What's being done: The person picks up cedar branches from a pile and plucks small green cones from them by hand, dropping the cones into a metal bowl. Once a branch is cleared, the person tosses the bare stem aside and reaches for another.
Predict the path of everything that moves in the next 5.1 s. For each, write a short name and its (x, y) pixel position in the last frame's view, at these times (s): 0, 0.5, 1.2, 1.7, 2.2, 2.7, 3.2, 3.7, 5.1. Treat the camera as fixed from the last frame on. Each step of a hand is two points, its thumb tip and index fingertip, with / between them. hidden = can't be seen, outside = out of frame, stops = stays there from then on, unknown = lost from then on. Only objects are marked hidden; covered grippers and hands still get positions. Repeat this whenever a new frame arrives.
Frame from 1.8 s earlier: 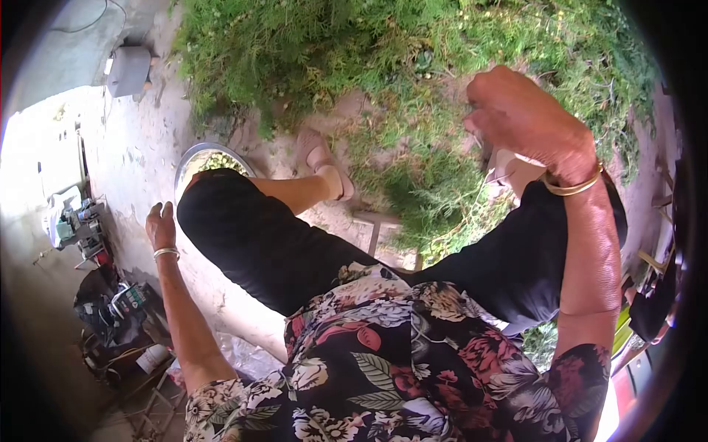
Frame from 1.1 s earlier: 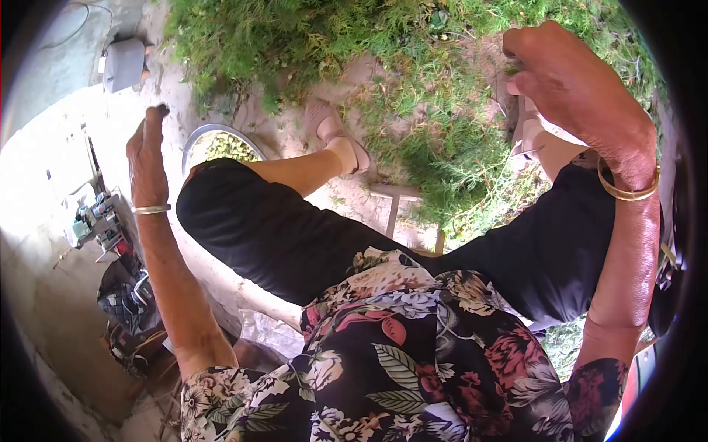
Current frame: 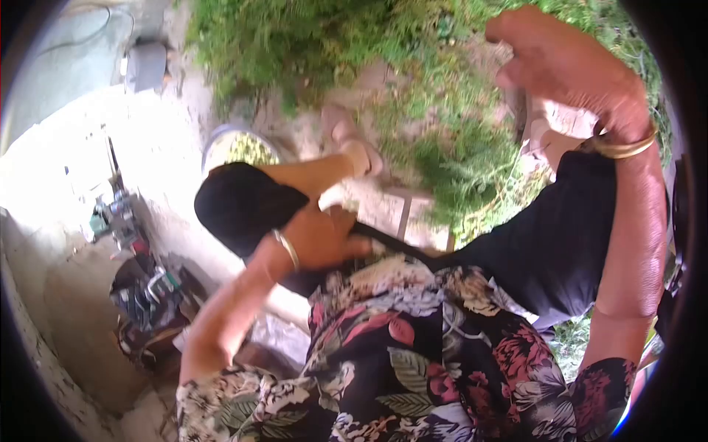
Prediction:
left hand: (362, 248)/(356, 208) (185, 129)/(274, 102) (184, 137)/(267, 95) (164, 112)/(237, 66) (260, 96)/(331, 77) (328, 71)/(331, 70) (391, 55)/(396, 67) (407, 49)/(405, 33) (421, 92)/(423, 89)
right hand: (505, 65)/(531, 66) (518, 68)/(532, 61) (521, 72)/(497, 32) (504, 59)/(479, 21) (503, 64)/(485, 30) (505, 14)/(532, 28) (540, 30)/(537, 11) (530, 55)/(515, 14) (469, 318)/(419, 261)

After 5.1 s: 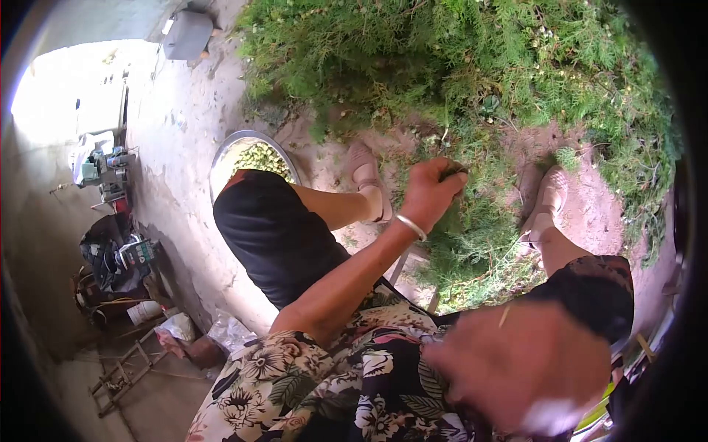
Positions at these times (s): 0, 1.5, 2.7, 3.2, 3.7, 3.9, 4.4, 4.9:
green cedar sprig: (448, 210) (451, 114) (468, 148) (422, 219) stops
handful of small green cones: hidden hidden (399, 94) (400, 136) (399, 134) (399, 134) (428, 130) (474, 126)
left hand: (460, 176)/(463, 173) (505, 193)/(500, 180) (381, 80)/(402, 82) (408, 137)/(407, 136) (407, 128)/(407, 128) (395, 125)/(396, 122) (431, 141)/(427, 133) (476, 127)/(478, 122)
right hand: (469, 385)/(450, 345) (518, 193)/(520, 181) (508, 187)/(503, 180) (475, 266)/(482, 246) (486, 254)/(481, 213) (471, 260)/(478, 215) (480, 257)/(486, 216) (519, 185)/(527, 172)

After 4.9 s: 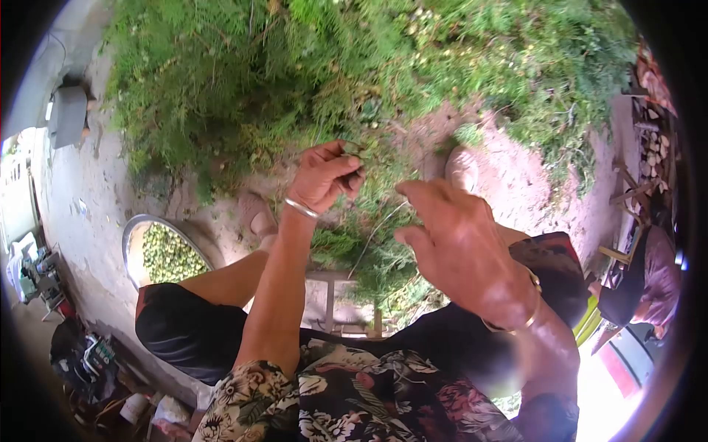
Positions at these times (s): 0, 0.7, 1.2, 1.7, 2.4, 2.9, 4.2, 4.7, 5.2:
handful of small green cones: (352, 158) (424, 209) (397, 193) (411, 197) (404, 193) (409, 205) (381, 183) (338, 183) (118, 282)
left hand: (354, 160)/(356, 152) (414, 224)/(417, 207) (373, 167)/(387, 172) (360, 153)/(412, 168) (395, 189)/(405, 167) (377, 204)/(400, 198) (288, 120)/(401, 131) (245, 121)/(359, 126) (100, 279)/(106, 265)
right hand: (414, 237)/(421, 221) (456, 181)/(450, 177) (433, 185)/(426, 183) (452, 176)/(443, 174) (450, 156)/(431, 155) (465, 166)/(442, 161) (413, 183)/(417, 181) (432, 275)/(427, 249) (422, 254)/(418, 225)

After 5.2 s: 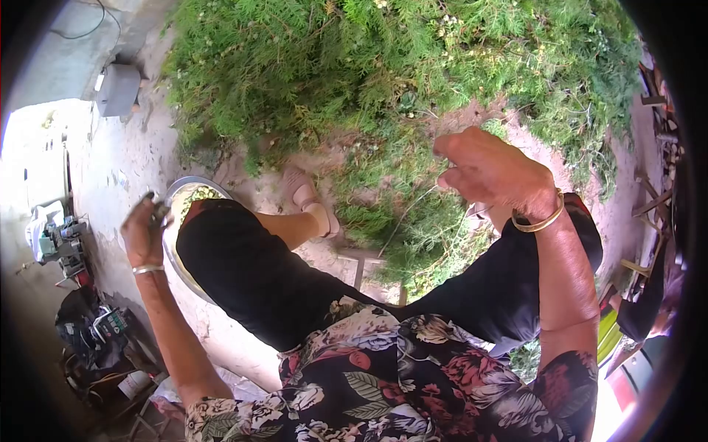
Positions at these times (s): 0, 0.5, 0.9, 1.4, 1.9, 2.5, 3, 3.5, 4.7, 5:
heap of stripped cedar twigs: (423, 238) (423, 238) (423, 238) (423, 238) (423, 238) (423, 238) (423, 238) (423, 238) (442, 231) (448, 236)
left hand: (147, 201)/(154, 195) (319, 144)/(320, 138) (358, 148)/(355, 139) (376, 147)/(373, 143) (370, 151)/(366, 147) (377, 147)/(372, 145) (249, 150)/(247, 154) (348, 201)/(334, 201) (418, 232)/(432, 209) (431, 213)/(418, 187)
right hand: (446, 175)/(442, 154) (467, 176)/(466, 160) (460, 205)/(451, 177) (458, 209)/(442, 179) (461, 207)/(454, 182) (466, 209)/(452, 181) (488, 197)/(477, 177) (492, 191)/(478, 165) (469, 234)/(458, 207) (469, 234)/(459, 209)

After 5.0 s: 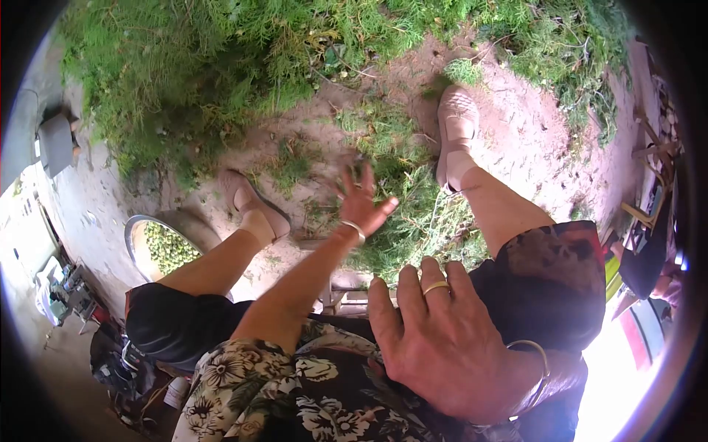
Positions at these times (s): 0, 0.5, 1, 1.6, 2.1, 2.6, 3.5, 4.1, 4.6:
heap of stripped cedar twigs: (415, 221) (439, 237) (423, 244) stops
handful of small green cones: hidden hidden (370, 117) (376, 149) (393, 257) (367, 268) (356, 341) (375, 377) (314, 311)
left hand: (391, 197)/(369, 165) (429, 201)/(428, 199) (372, 121)/(372, 118) (408, 199)/(408, 196) (390, 222)/(413, 226) (338, 258)/(366, 253) (353, 319)/(381, 315) (349, 366)/(401, 350) (158, 262)/(321, 229)
right hand: (401, 325)/(387, 286) (410, 325)/(402, 288) (402, 314)/(396, 279) (432, 314)/(430, 285) (401, 290)/(413, 238) (403, 276)/(430, 242) (385, 303)/(387, 252) (418, 332)/(444, 326) (386, 339)/(341, 345)

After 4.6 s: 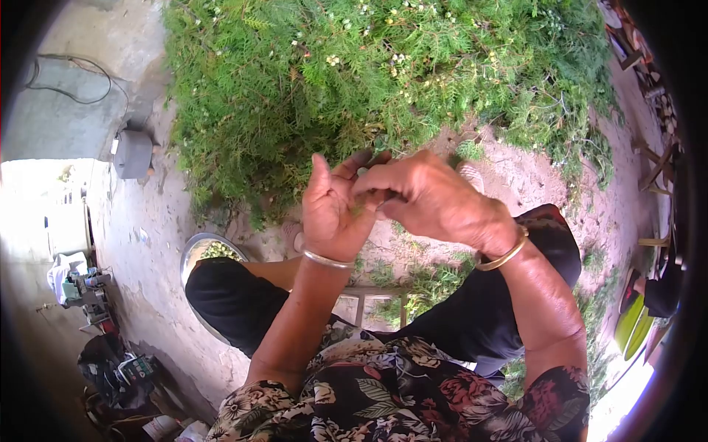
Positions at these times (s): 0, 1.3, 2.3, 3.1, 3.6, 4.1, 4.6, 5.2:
small cedar twigs with dark leaves: hidden (381, 137) (384, 199) stops
small cluster of green cones: hidden hidden hidden hidden (396, 194) (394, 197) (391, 200) (372, 202)
left hand: (317, 155)/(372, 154) (390, 178)/(388, 153) (339, 220)/(338, 215) (372, 158)/(368, 154) (392, 189)/(392, 189) (405, 191)/(402, 188) (394, 200)/(394, 201) (372, 196)/(372, 197)
right hand: (393, 198)/(375, 194) (427, 228)/(426, 215) (415, 241)/(403, 218) (410, 238)/(404, 218) (407, 243)/(400, 221) stops

